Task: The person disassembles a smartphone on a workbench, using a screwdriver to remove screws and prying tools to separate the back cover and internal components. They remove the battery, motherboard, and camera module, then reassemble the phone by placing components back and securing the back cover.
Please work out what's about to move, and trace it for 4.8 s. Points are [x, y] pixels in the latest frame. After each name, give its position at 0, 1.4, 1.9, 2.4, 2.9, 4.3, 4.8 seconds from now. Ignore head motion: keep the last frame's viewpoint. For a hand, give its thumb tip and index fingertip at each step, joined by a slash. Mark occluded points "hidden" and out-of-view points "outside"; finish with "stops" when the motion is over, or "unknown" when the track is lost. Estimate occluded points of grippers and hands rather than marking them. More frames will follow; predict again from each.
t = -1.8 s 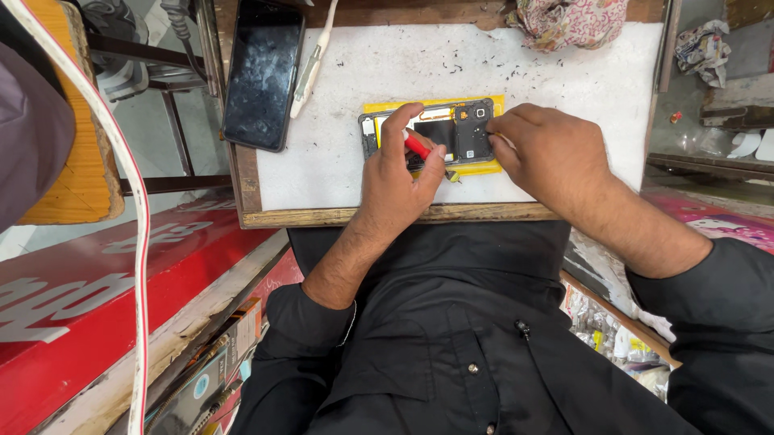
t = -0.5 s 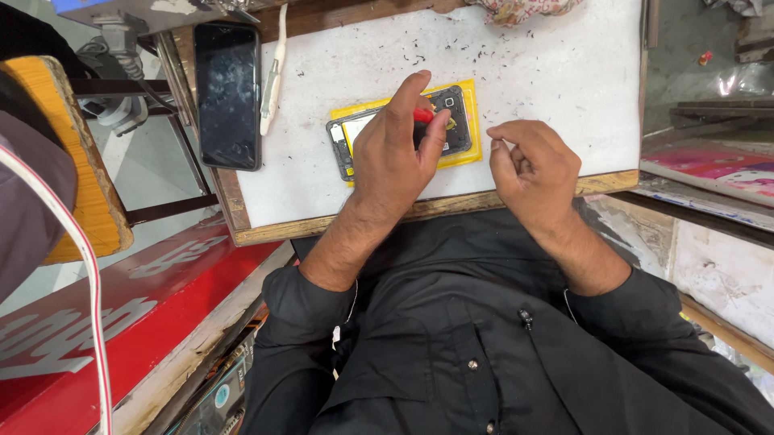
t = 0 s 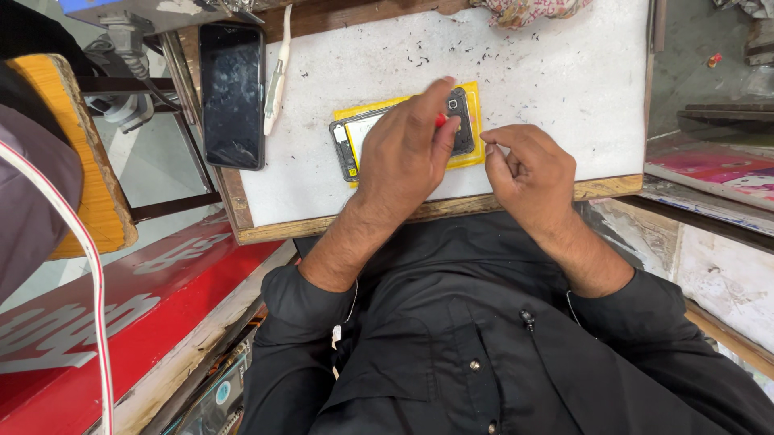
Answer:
red precision screwdriver: [441, 121] [459, 121] [392, 130] [334, 138] [283, 145] [303, 126] [303, 126]
left hand: [460, 121]/[446, 74] [475, 122]/[469, 73] [465, 129]/[497, 96] [473, 124]/[467, 88] [296, 150]/[251, 94] [382, 184]/[350, 102] [381, 184]/[354, 102]
right hand: [494, 146]/[489, 134] [484, 149]/[481, 136] [485, 148]/[483, 135] [471, 142]/[473, 117] [465, 138]/[462, 128] [465, 139]/[465, 126] [473, 133]/[475, 120]

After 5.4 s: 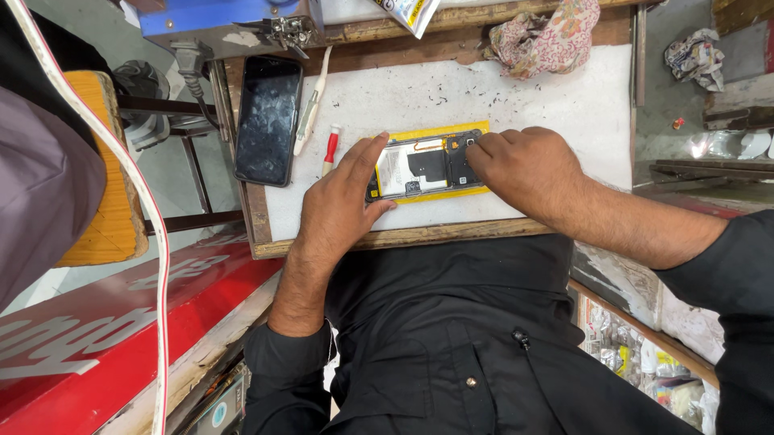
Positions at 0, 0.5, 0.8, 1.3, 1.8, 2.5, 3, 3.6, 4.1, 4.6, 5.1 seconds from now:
right hand: [490, 167]/[490, 161] [487, 177]/[482, 166] [486, 178]/[481, 164] [477, 165]/[484, 156] [498, 168]/[489, 157] [503, 177]/[501, 174] [495, 169]/[496, 166] [489, 174]/[497, 166] [485, 172]/[494, 154] [482, 168]/[491, 154] [485, 163]/[497, 148]

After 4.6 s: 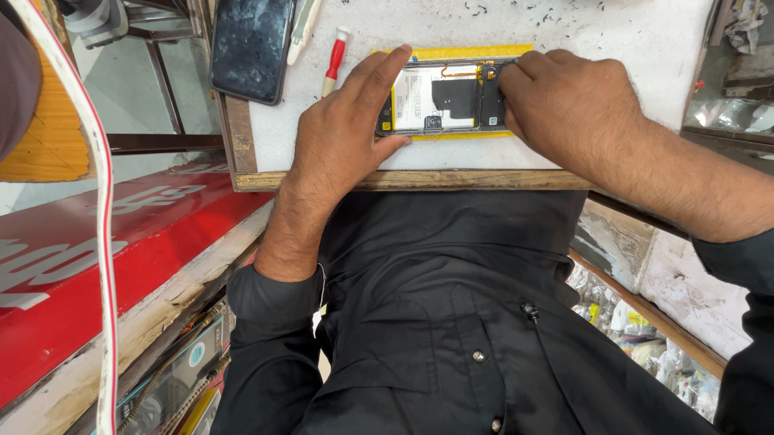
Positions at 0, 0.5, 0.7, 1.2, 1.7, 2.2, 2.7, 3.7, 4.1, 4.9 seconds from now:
smartphone with open back and labelled screen film: [450, 98] [449, 96] [450, 96] [450, 95] [452, 105] [448, 103] [464, 110] [514, 91] [510, 93] [514, 99]
left hand: [410, 145]/[402, 47] [409, 145]/[403, 48] [410, 147]/[405, 48] [403, 151]/[407, 63] [423, 150]/[432, 73] [413, 151]/[420, 95] [414, 125]/[408, 98] [305, 76]/[293, 54] outside [424, 56]/[430, 33]
right hand: [509, 104]/[522, 88] [512, 99]/[529, 82] [529, 92]/[539, 84] [527, 116]/[528, 87] [505, 141]/[506, 100] [505, 123]/[509, 94] [520, 98]/[523, 83] [531, 52]/[513, 40] [525, 55]/[510, 42] [525, 63]/[514, 48]

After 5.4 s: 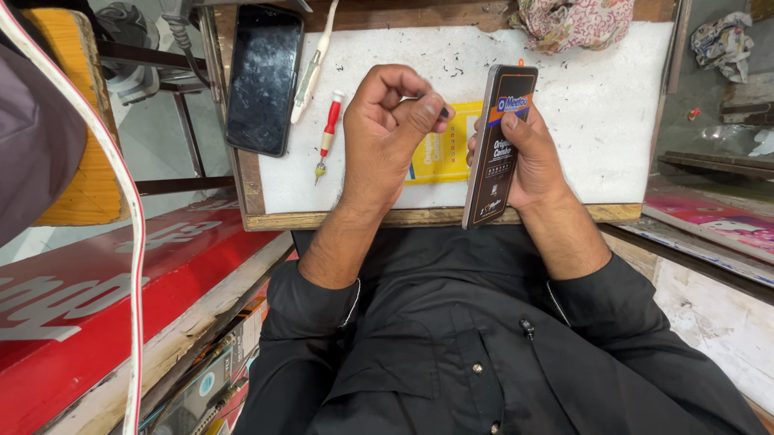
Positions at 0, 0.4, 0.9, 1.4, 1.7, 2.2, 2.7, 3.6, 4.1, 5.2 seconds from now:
smartphone with open back and labelled screen film: [499, 146] [500, 146] [498, 147] [490, 142] [491, 148] [498, 150] [496, 150] [479, 139] [573, 144] [533, 112]
small thin metal pry tool: [447, 112] [469, 104] [473, 109] [470, 106] [468, 104] [475, 104] hidden hidden hidden hidden
left hand: [433, 103]/[424, 86] [459, 110]/[457, 81] [466, 110]/[467, 94] [462, 109]/[461, 97] [463, 106]/[469, 99] [462, 109]/[472, 99] outside/[252, 5] [436, 102]/[441, 101] [545, 91]/[532, 98] [440, 178]/[424, 124]
right hand: [509, 118]/[500, 100] [510, 116]/[499, 104] [505, 118]/[496, 98] [492, 119]/[493, 94] [495, 119]/[487, 101] [501, 117]/[486, 99] [499, 121]/[492, 106] [468, 116]/[475, 89] [574, 112]/[576, 95] [563, 103]/[567, 74]

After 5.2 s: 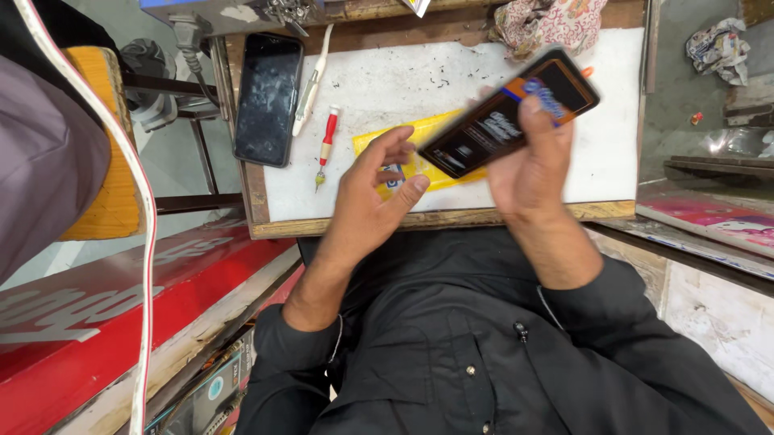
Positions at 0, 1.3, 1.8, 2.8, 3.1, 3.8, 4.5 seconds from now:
smartphone with open back and labelled screen film: [508, 115] [377, 123] [384, 125] [390, 121] [396, 120] [417, 118] [441, 128]
left hand: [425, 180]/[409, 130] [397, 136]/[347, 86] [418, 144]/[356, 79] [431, 138]/[374, 80] [437, 138]/[381, 81] [453, 150]/[393, 71] [458, 163]/[407, 72]
right hand: [533, 104]/[537, 78] [445, 178]/[433, 158] [449, 179]/[437, 150] [449, 173]/[442, 148] [452, 170]/[448, 152] [453, 170]/[454, 145] [475, 154]/[469, 124]

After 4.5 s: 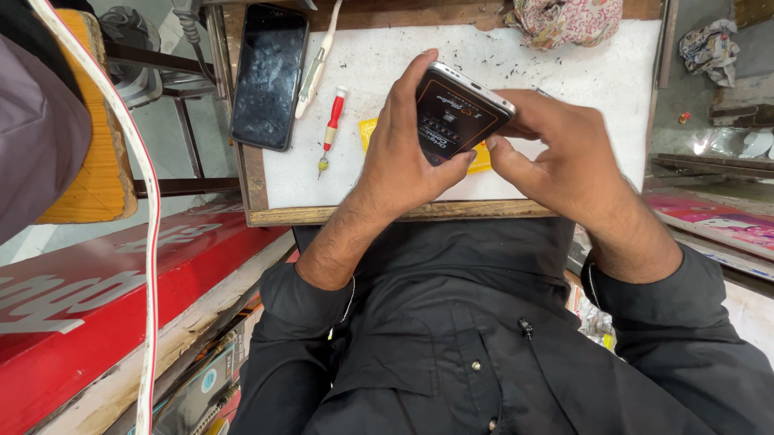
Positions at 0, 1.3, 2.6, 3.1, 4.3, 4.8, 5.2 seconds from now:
smartphone with open back and labelled screen film: [457, 114] [438, 146] [431, 91] [402, 105] [457, 120] [467, 120] [456, 134]
left hand: [471, 151]/[425, 50] [446, 139]/[494, 109] [438, 140]/[364, 69] [435, 126]/[365, 64] [475, 157]/[412, 62] [452, 153]/[430, 71] [438, 144]/[476, 97]
right hand: [492, 142]/[488, 110] [519, 160]/[508, 142] [457, 151]/[457, 120] [468, 183]/[455, 136] [495, 131]/[496, 106] [520, 123]/[511, 105] [530, 158]/[508, 106]

